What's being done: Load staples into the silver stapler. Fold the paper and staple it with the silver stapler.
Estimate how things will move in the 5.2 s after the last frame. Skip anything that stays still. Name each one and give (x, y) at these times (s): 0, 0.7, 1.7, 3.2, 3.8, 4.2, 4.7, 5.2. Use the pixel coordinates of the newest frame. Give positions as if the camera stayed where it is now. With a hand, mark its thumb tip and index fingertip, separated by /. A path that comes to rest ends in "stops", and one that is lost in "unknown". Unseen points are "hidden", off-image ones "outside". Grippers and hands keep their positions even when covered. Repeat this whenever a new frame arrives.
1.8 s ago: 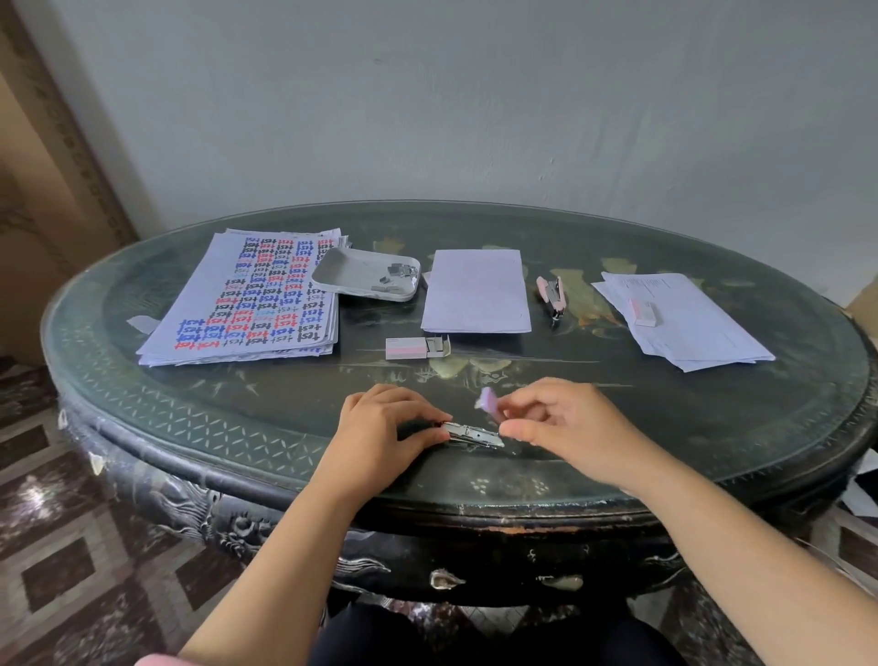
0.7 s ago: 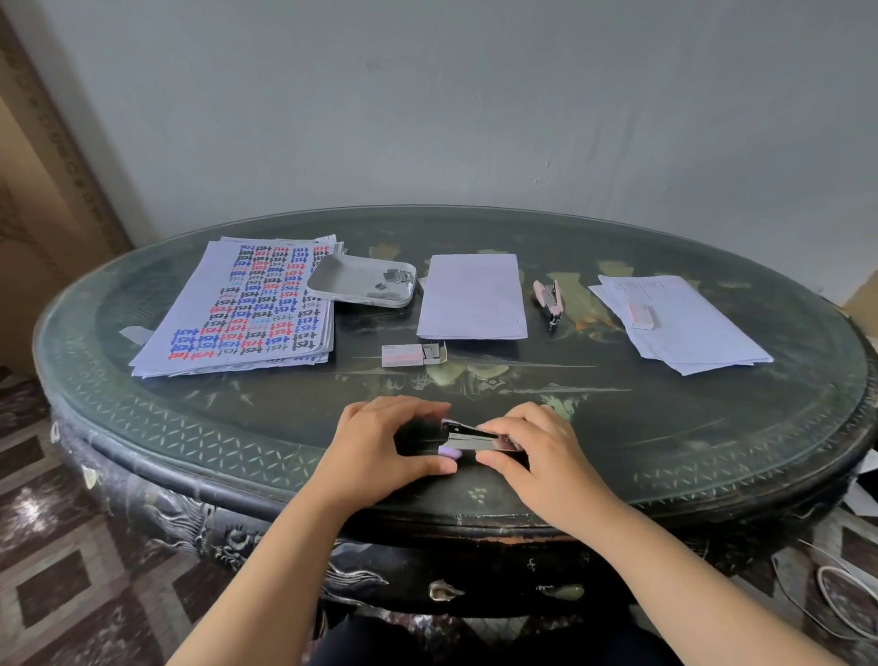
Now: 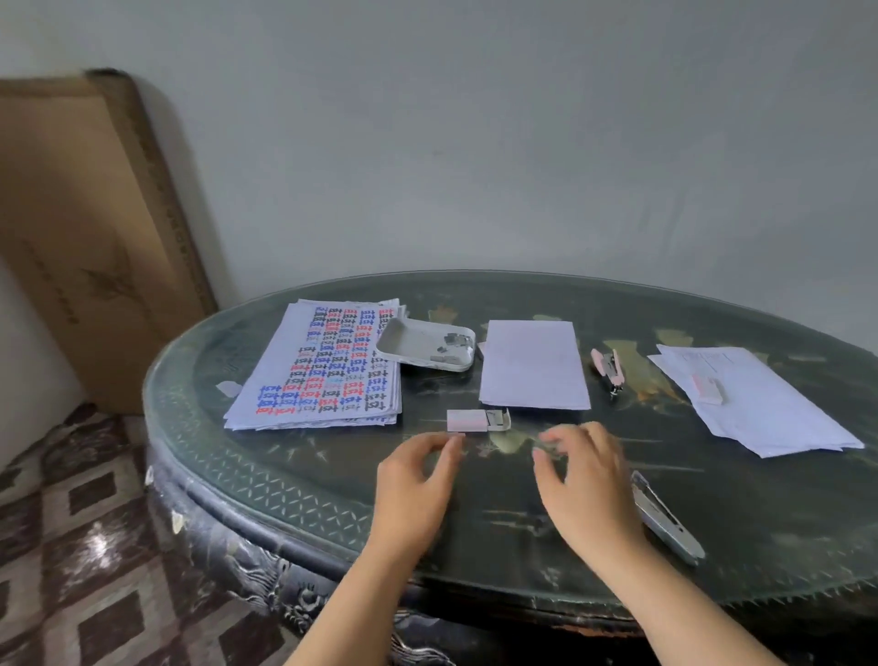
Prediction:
paper sheet with colored writing: (324, 361) (312, 365) (460, 513) (489, 497) (502, 493) (494, 492) (509, 495) (499, 486)
left hand: (460, 442)/(465, 445) (259, 386)/(236, 396) (362, 597)/(379, 539) (436, 463)/(420, 449) (456, 448)/(438, 432) (568, 583)/(516, 521) (565, 628)/(506, 487) (472, 506)/(438, 453)
right hand: (539, 458)/(543, 454) (338, 397)/(349, 374) (554, 609)/(533, 585) (586, 482)/(576, 461) (586, 511)/(576, 486) (541, 480)/(543, 469) (550, 610)/(540, 508) (543, 525)/(551, 461)

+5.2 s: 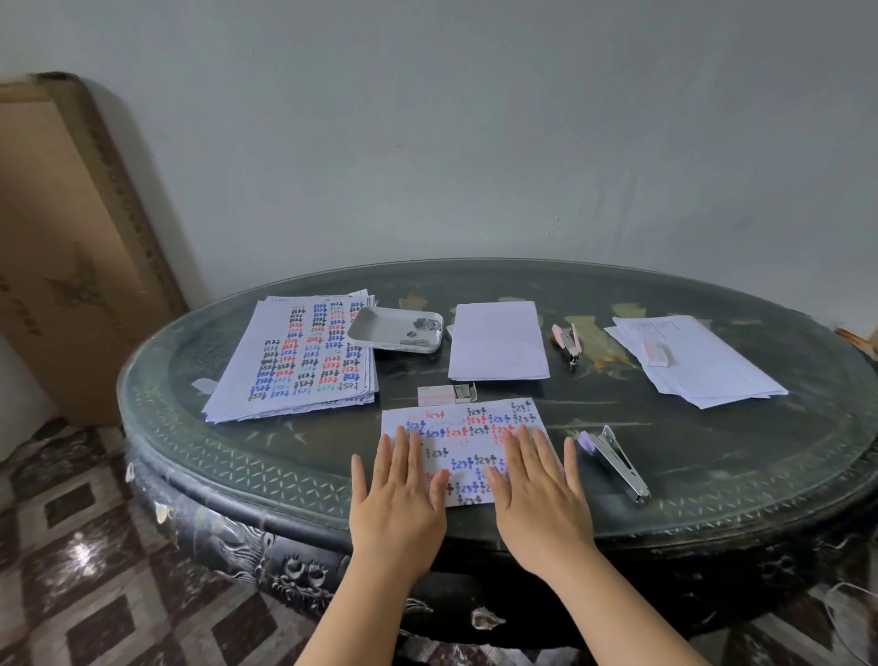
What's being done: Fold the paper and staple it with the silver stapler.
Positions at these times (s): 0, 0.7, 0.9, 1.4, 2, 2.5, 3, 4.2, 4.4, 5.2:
silver stapler: (616, 461) (616, 461) (616, 461) (616, 461) (616, 461) (616, 461) (612, 356) (474, 401) (471, 403) (544, 423)
paper sheet with colored writing: (466, 450) (467, 453) (466, 453) (471, 454) (488, 446) (495, 464) (520, 494) (575, 544) (563, 536) (538, 556)
left hand: (441, 469)/(410, 425) (412, 471)/(382, 430) (414, 472)/(382, 431) (416, 472)/(386, 430) (424, 468)/(376, 428) (415, 422)/(430, 435) (434, 439)/(451, 458) (466, 465)/(490, 483) (469, 462)/(489, 481) (451, 473)/(467, 492)
right hand: (502, 476)/(513, 425) (530, 467)/(554, 428) (531, 468)/(553, 429) (534, 456)/(556, 418) (533, 443)/(534, 435) (613, 415)/(614, 431) (601, 359)/(593, 370) (453, 454)/(451, 431) (453, 452)/(467, 429) (529, 478)/(535, 465)

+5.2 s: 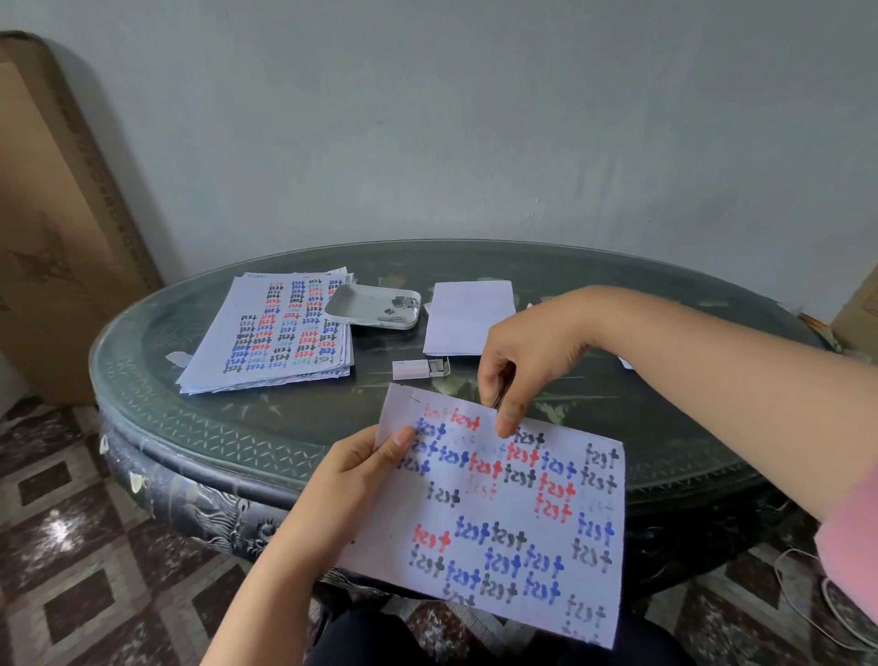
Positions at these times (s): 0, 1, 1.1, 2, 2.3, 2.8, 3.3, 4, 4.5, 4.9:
silver stapler: (503, 386) (574, 400) (572, 401) (565, 414) stops
paper sheet with colored writing: (494, 508) (474, 508) (477, 507) (446, 480) (468, 463) (486, 315) (469, 308) (683, 337) (667, 333) (659, 335)
blank white paper: (466, 316) (466, 316) (466, 316) (466, 316) (466, 316) (466, 316) (485, 307) (713, 336) (724, 342) hidden
small closed pink box: (624, 331) (624, 331) (624, 331) (624, 331) (624, 331) (624, 331) (624, 331) (630, 317) (635, 306) (645, 320)
left hand: (414, 433)/(430, 453) (393, 439)/(411, 456) (392, 440)/(413, 457) (385, 414)/(393, 439) (429, 379)/(425, 407) (442, 307)/(420, 332) (437, 326)/(435, 325) (627, 339)/(617, 307) (644, 314)/(624, 293) (667, 342)/(645, 319)
right hand: (488, 437)/(495, 427) (561, 452)/(566, 434) (561, 454)/(566, 433) (556, 420)/(557, 403) (513, 387)/(504, 400) (525, 300)/(517, 307) (515, 325)/(504, 321) (757, 349)/(730, 337) (714, 345)/(729, 342) (703, 348)/(708, 345)

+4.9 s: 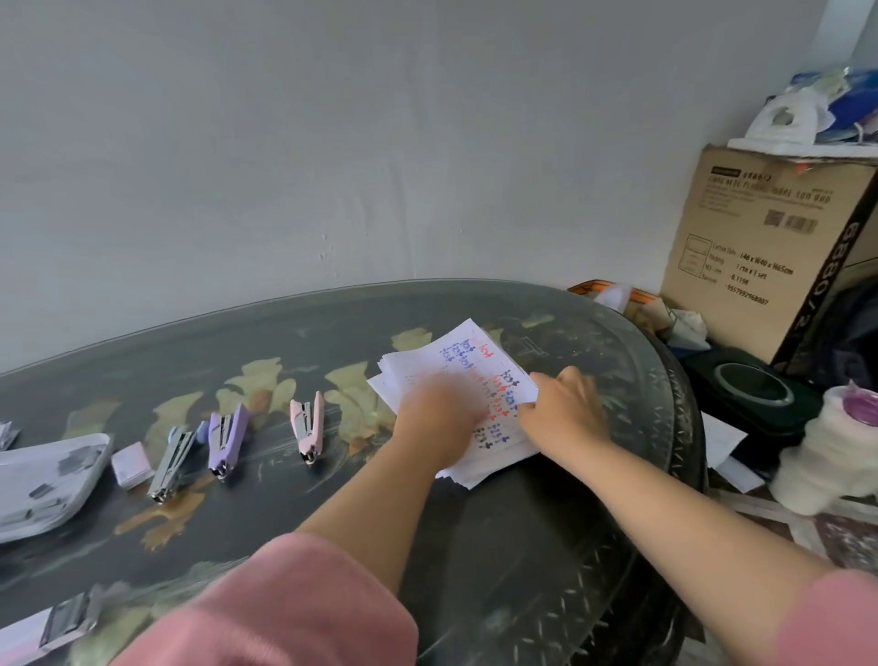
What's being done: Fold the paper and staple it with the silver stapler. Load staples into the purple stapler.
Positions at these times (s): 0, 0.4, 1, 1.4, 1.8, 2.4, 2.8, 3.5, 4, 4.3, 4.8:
silver stapler: (313, 665) (313, 665) (245, 425) (228, 442) (208, 463) stops
purple stapler: (226, 441) (226, 441) (226, 441) (219, 431) (231, 433) outside outside outside outside outside outside
small closed pink box: (448, 385) (467, 400) stops
left hand: (485, 406)/(458, 375) (273, 482)/(269, 454) (37, 579)/(56, 537) (45, 578)/(54, 535) (43, 581)/(56, 541) outside outside outside outside outside outside
right hand: (529, 403)/(536, 391) outside/(315, 608) (261, 438)/(279, 425) (206, 424)/(254, 417) (237, 451)/(248, 421) outside outside outside outside outside outside/(66, 603)

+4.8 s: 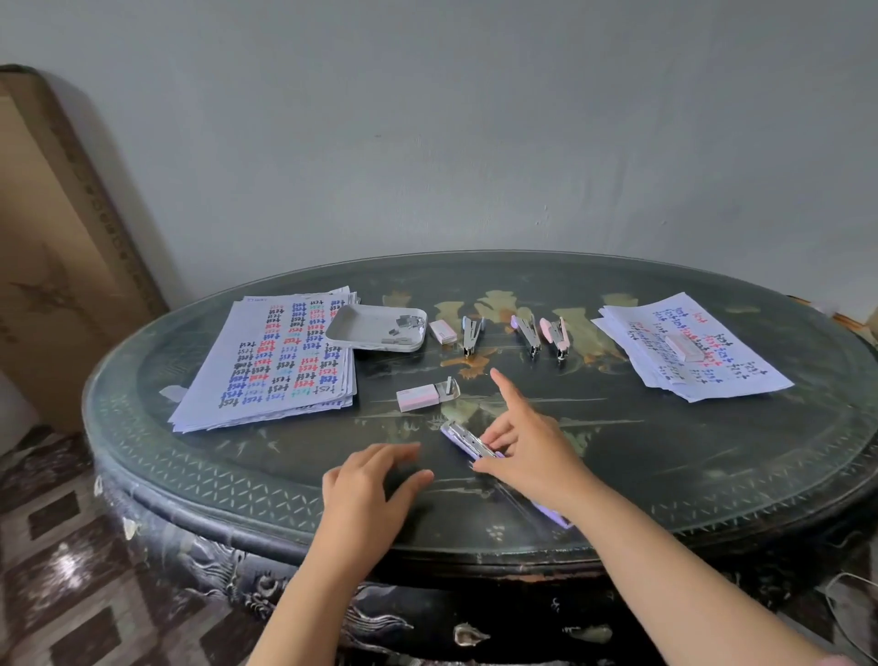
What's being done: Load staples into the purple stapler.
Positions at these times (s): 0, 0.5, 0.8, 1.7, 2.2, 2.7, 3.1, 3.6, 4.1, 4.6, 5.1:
purple stapler: (501, 474) (468, 473) (471, 473) (483, 474) (472, 477) (486, 478) (482, 481) (489, 484) (509, 484) (483, 474) (496, 467)
left hand: (435, 473)/(425, 450) (440, 477)/(439, 462) (440, 478)/(438, 463) (466, 477)/(450, 466) (458, 476)/(448, 469) (454, 474)/(446, 468) (452, 477)/(446, 467) (452, 476)/(446, 468) (452, 477)/(444, 469) (453, 474)/(443, 468) (459, 475)/(450, 458)
right hand: (471, 470)/(493, 367) (486, 478)/(447, 464) (486, 477)/(456, 469) (481, 480)/(477, 476) (475, 474)/(480, 463) (495, 457)/(506, 479) (498, 462)/(452, 473) (486, 468)/(454, 475) (489, 461)/(471, 472) (490, 467)/(485, 468) (505, 411)/(490, 408)

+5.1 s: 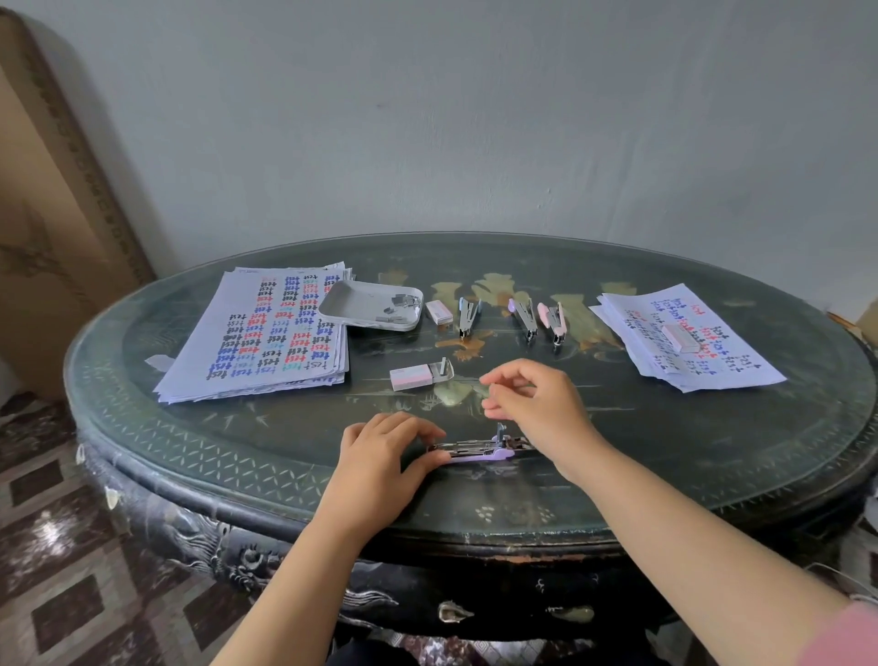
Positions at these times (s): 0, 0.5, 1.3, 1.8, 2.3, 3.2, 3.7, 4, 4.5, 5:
purple stapler: (487, 449) (505, 453) (505, 453) (505, 453) (505, 453) (505, 453) (470, 456) (469, 453) stops
short piece of staples: (490, 393) (453, 329) (383, 309) hidden hidden hidden hidden hidden hidden hidden
strip of staples: hidden hidden hidden hidden (432, 368) (446, 353) (460, 447) (457, 443) hidden hidden
left hand: (451, 456)/(442, 439) (346, 370)/(333, 346) (340, 383)/(329, 365) (340, 386)/(324, 364) (340, 386)/(325, 368) (339, 385)/(329, 364) (449, 459)/(447, 442) (446, 453)/(444, 435) stops
right hand: (499, 393)/(485, 390) (456, 348)/(448, 328) (389, 315)/(386, 312) (447, 376)/(432, 370) (440, 377)/(445, 377) (452, 363)/(441, 345) (474, 449)/(467, 446) (474, 445)/(467, 441) (485, 457)/(466, 431) (492, 462)/(461, 439)

